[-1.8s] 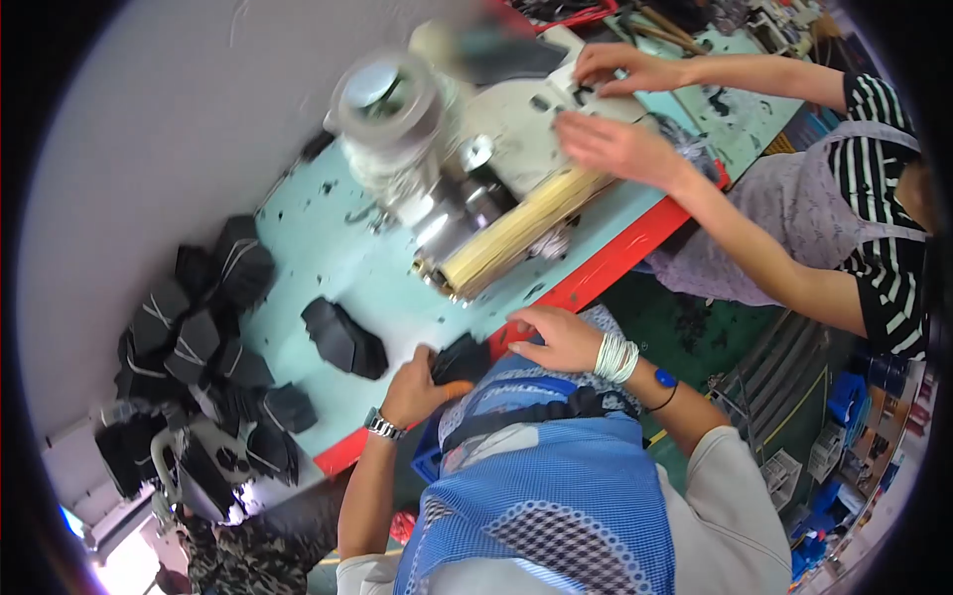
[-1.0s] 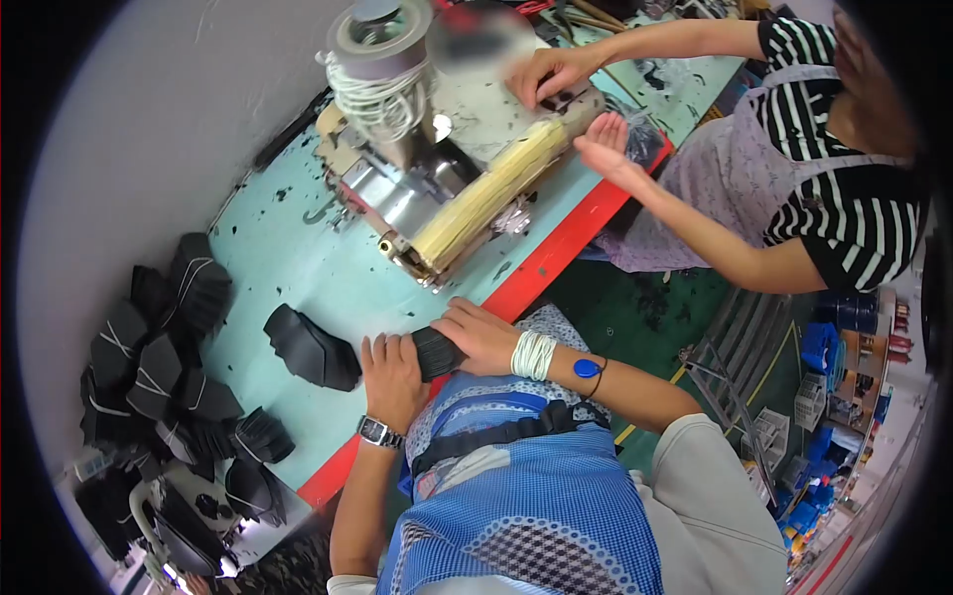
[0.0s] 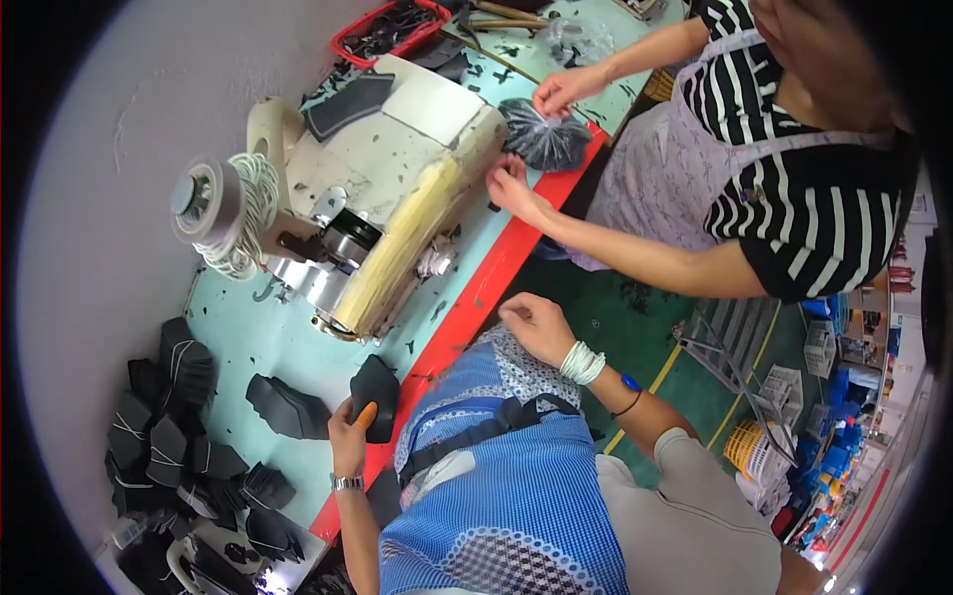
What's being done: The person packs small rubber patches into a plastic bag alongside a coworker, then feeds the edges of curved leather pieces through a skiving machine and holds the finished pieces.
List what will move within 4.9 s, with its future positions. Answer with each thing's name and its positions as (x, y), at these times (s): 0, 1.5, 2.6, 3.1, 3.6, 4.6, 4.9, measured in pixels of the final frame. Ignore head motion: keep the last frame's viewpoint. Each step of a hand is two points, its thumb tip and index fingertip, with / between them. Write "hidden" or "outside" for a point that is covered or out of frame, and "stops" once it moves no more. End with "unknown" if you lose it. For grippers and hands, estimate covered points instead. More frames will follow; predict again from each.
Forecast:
stack of black leather pieces: (374, 396) (386, 448) (480, 312) (524, 336) (520, 328) (475, 295) (479, 295)
left hand: (375, 408)/(367, 394) (362, 459)/(361, 454) (510, 371)/(465, 317) (561, 369)/(507, 334) (564, 352)/(506, 329) (516, 312)/(462, 295) (520, 315)/(461, 291)
right hand: (502, 314)/(503, 312) (422, 454)/(404, 435) (518, 288)/(475, 273) (510, 123)/(511, 124) (459, 82)/(467, 60) (494, 87)/(487, 78) (462, 53)/(468, 52)

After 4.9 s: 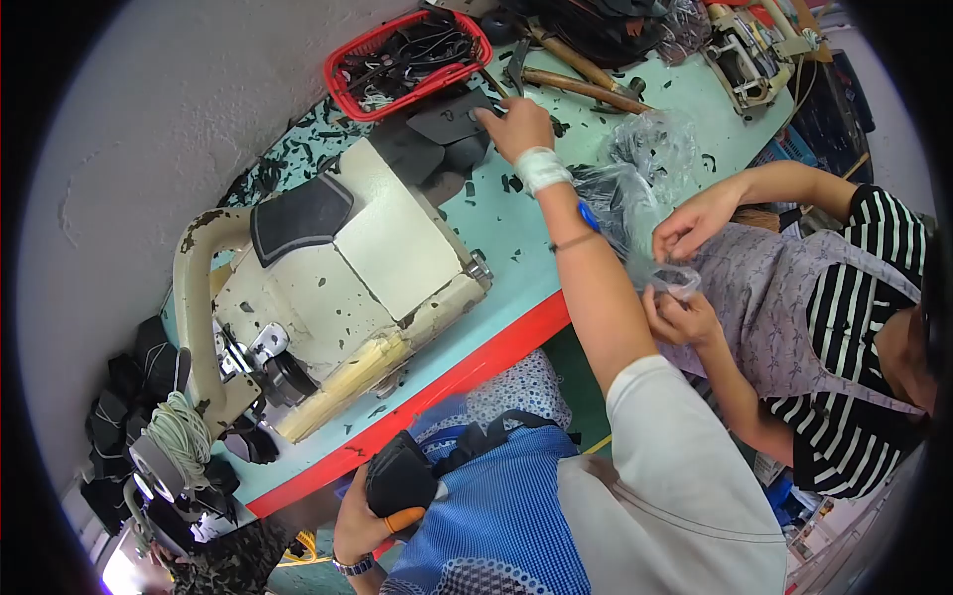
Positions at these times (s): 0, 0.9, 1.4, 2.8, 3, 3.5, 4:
stack of black leather pieces: (401, 476) (397, 474) (396, 479) (427, 506) (431, 503) (429, 516) (296, 488)
left hand: (427, 516)/(390, 457) (425, 514)/(389, 459) (422, 517)/(387, 463) (454, 544)/(422, 490) (454, 541)/(427, 490) (444, 552)/(423, 481) (282, 475)/(283, 466)
right hand: (490, 115)/(500, 112) (482, 106)/(481, 96) (487, 134)/(490, 134) (509, 219)/(501, 203) (533, 303)/(526, 285) (429, 517)/(408, 477) (325, 503)/(331, 478)

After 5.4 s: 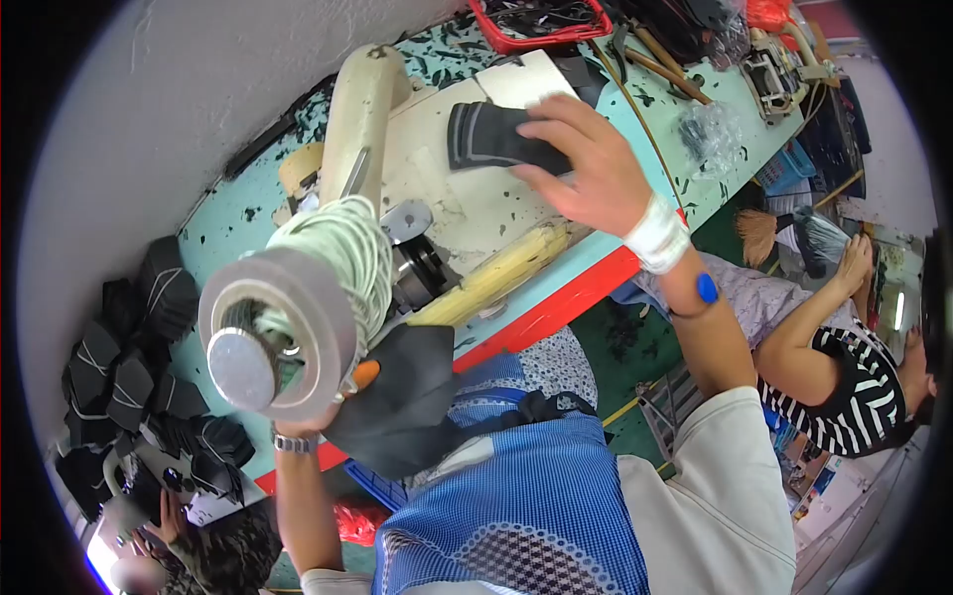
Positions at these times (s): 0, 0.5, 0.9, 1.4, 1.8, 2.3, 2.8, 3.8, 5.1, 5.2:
stack of black leather pieces: (399, 396) (394, 410) (394, 402) (394, 394) (409, 405) (430, 421) (455, 439) hidden (389, 377) (399, 374)
left hand: (352, 364)/(348, 368) (357, 350)/(343, 340) (363, 354)/(356, 340) (334, 368)/(330, 361) (357, 367)/(353, 355) (344, 341)/(337, 335) (366, 417)/(402, 406) (351, 358)/(345, 348) (355, 380)/(349, 368) (354, 382)/(350, 368)
right hand: (525, 171)/(532, 132) (469, 294)/(452, 272) (454, 296)/(442, 290) (451, 316)/(433, 302) (488, 304)/(478, 291) (475, 306)/(461, 293) (471, 252)/(467, 236) (484, 305)/(473, 298) (513, 226)/(508, 205) (454, 292)/(444, 264)

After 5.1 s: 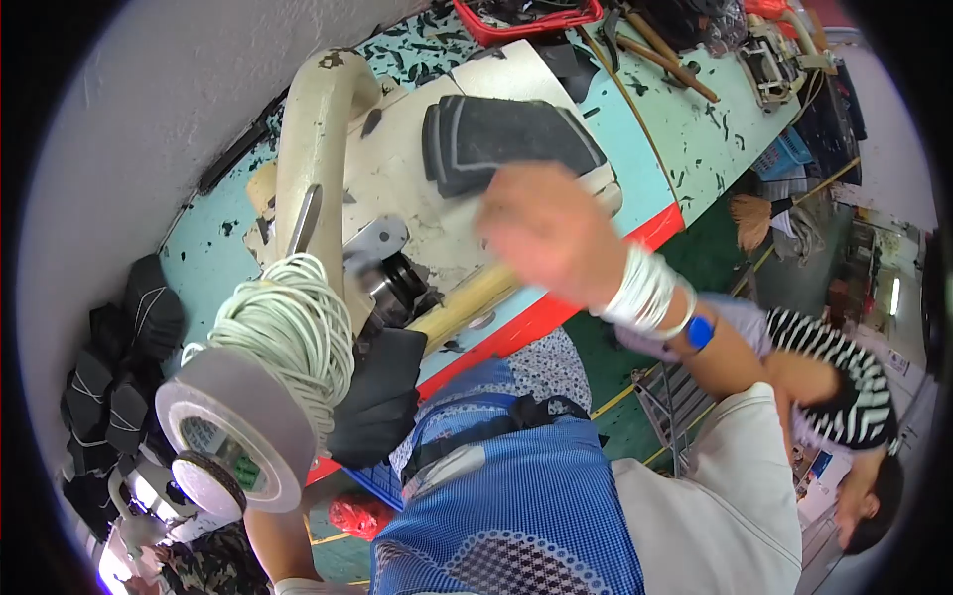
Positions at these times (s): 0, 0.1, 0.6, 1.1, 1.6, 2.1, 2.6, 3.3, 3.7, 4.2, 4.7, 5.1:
stack of black leather pieces: (375, 394) (386, 390) (384, 406) (400, 411) (426, 464) (415, 431) (390, 423) (384, 403) (382, 387) (390, 399) (423, 441) (458, 481)
left hand: (341, 400)/(335, 387) (340, 402)/(336, 387) (346, 390)/(341, 369) (360, 380)/(350, 370) (388, 456)/(399, 440) (381, 422)/(376, 426) (354, 411)/(358, 408) (330, 355)/(305, 322) (326, 375)/(310, 349) (358, 353)/(349, 335) (341, 371)/(334, 355) (427, 457)/(426, 447)
right hand: (494, 242)/(488, 220) (434, 315)/(422, 287) (428, 325)/(418, 319) (459, 315)/(445, 299) (481, 329)/(491, 334) (457, 317)/(458, 303) (452, 322)/(447, 307) (430, 309)/(424, 283) (426, 329)/(413, 300) (414, 332)/(401, 317) (427, 329)/(417, 323) (470, 205)/(412, 153)

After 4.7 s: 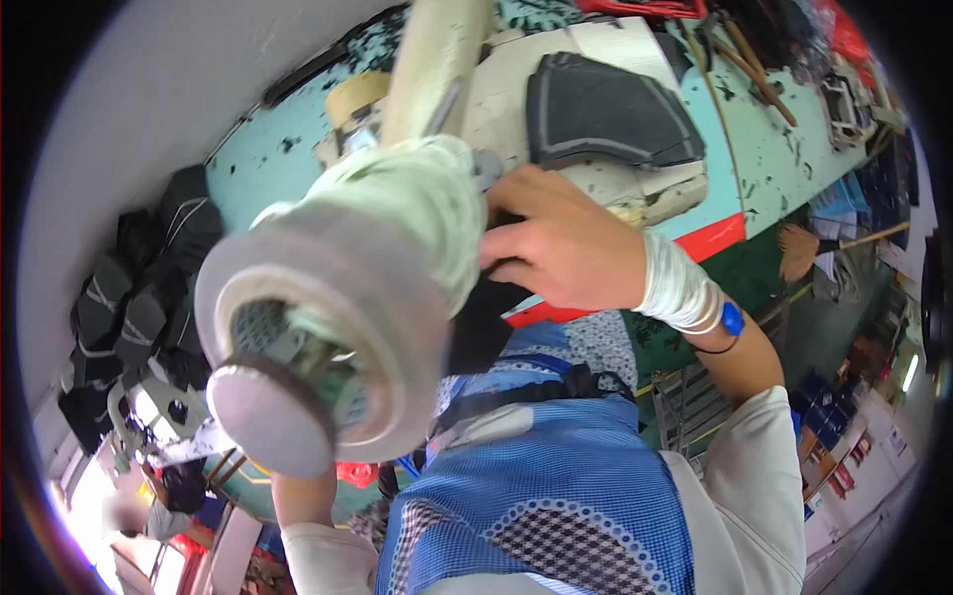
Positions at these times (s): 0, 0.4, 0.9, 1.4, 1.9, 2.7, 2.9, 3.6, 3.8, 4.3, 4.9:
stack of black leather pieces: (466, 395) (498, 444) (486, 428) (463, 363) (444, 310) hidden hidden hidden hidden hidden hidden
fanned stack of black leather pieces: (288, 330) (288, 330) (288, 330) (288, 330) (288, 330) (288, 330) (288, 330) (288, 330) (291, 326) (305, 522) (381, 507)
pile of curved leather pieces with gray skived edges: (610, 113) (610, 113) (603, 57) (626, 70) (626, 70) (627, 62) (626, 61) (648, 113) stops
left hand: (389, 308)/(383, 290) (471, 413)/(471, 402) (451, 418)/(458, 394) (373, 295)/(363, 268) (379, 291)/(366, 268) (379, 486)/(249, 239) (393, 487)/(244, 266) (272, 357)/(269, 348) (317, 330)/(314, 318) (332, 519)/(295, 401) (379, 501)/(378, 434)
right hand: (509, 275)/(499, 266) (581, 156)/(546, 85) (586, 78)/outside (552, 313)/(563, 307) (617, 151)/(622, 131) (600, 101)/outside (602, 89)/outside (625, 273)/(615, 271) (531, 338)/(528, 337) (364, 493)/(344, 454) (445, 444)/(406, 432)

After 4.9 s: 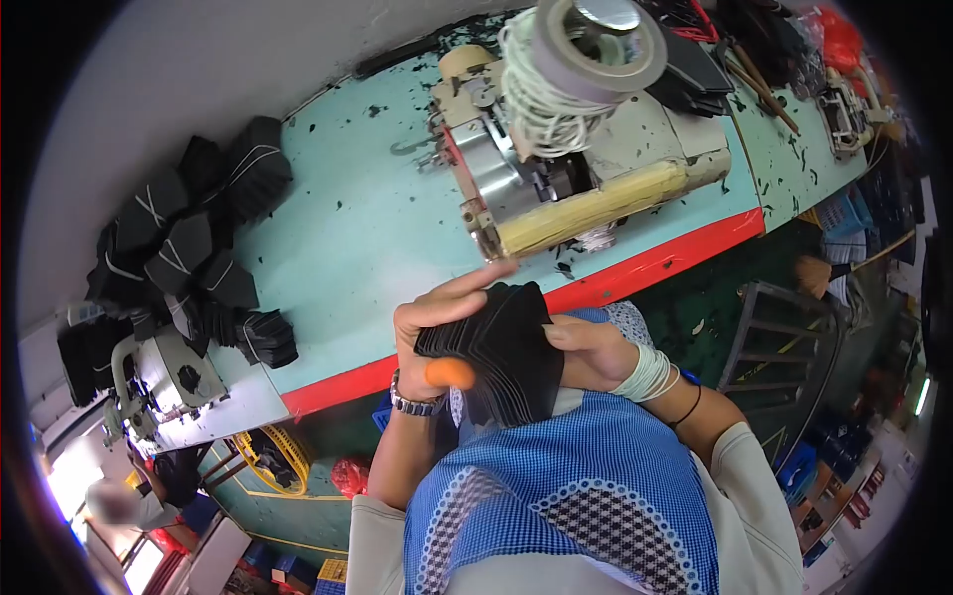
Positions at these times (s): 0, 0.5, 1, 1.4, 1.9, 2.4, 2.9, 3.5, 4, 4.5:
fanned stack of black leather pieces: (499, 354) (657, 146) (628, 164) (612, 167) (664, 150) (688, 160) (662, 158) (667, 145) (658, 157) (682, 149)
left hand: (471, 391)/(488, 297) (477, 260)/(490, 214) (488, 214)/(497, 224) (481, 225)/(486, 227) (491, 217)/(490, 221) (500, 236)/(497, 225) (482, 224)/(481, 239) (482, 218)/(482, 233) (485, 224)/(488, 229) (490, 219)/(499, 234)
right hand: (545, 333)/(490, 343) (591, 304)/(541, 272) (584, 259)/(560, 275) (588, 258)/(569, 270) (606, 248)/(588, 250) (605, 252)/(585, 252) (602, 257)/(588, 248) (603, 254)/(594, 235) (602, 261)/(604, 231) (617, 255)/(620, 226)

